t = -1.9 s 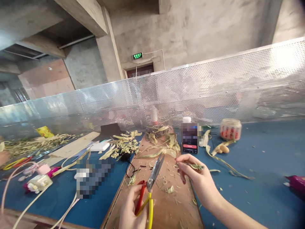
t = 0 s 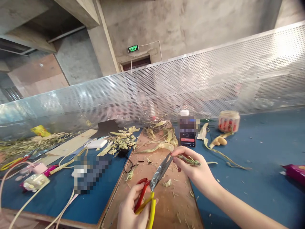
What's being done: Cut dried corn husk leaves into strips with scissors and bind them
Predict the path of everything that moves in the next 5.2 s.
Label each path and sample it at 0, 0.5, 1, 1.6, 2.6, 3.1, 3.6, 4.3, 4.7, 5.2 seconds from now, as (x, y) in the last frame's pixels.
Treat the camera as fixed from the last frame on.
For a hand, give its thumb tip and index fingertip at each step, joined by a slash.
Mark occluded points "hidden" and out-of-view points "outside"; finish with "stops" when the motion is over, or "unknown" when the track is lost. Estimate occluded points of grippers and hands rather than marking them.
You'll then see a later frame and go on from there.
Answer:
right hand: (174, 157)/(174, 159) (174, 159)/(173, 161) (174, 159)/(173, 161) (175, 156)/(175, 152) (175, 159)/(176, 159) (176, 157)/(177, 157) (176, 157)/(179, 158) (175, 159)/(178, 159) (175, 159)/(178, 161) (174, 160)/(177, 161)

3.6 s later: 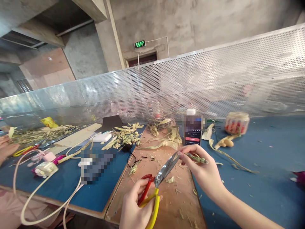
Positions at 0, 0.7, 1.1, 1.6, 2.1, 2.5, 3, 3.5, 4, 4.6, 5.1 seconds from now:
small bundle of corn husk strips: (198, 159) (197, 160) (197, 161) (196, 160) (195, 162) (194, 162) stops
right hand: (182, 154)/(185, 155) (181, 156)/(184, 156) (180, 156)/(184, 158) (180, 157)/(182, 158) (179, 158)/(181, 160) (177, 160)/(179, 162) stops

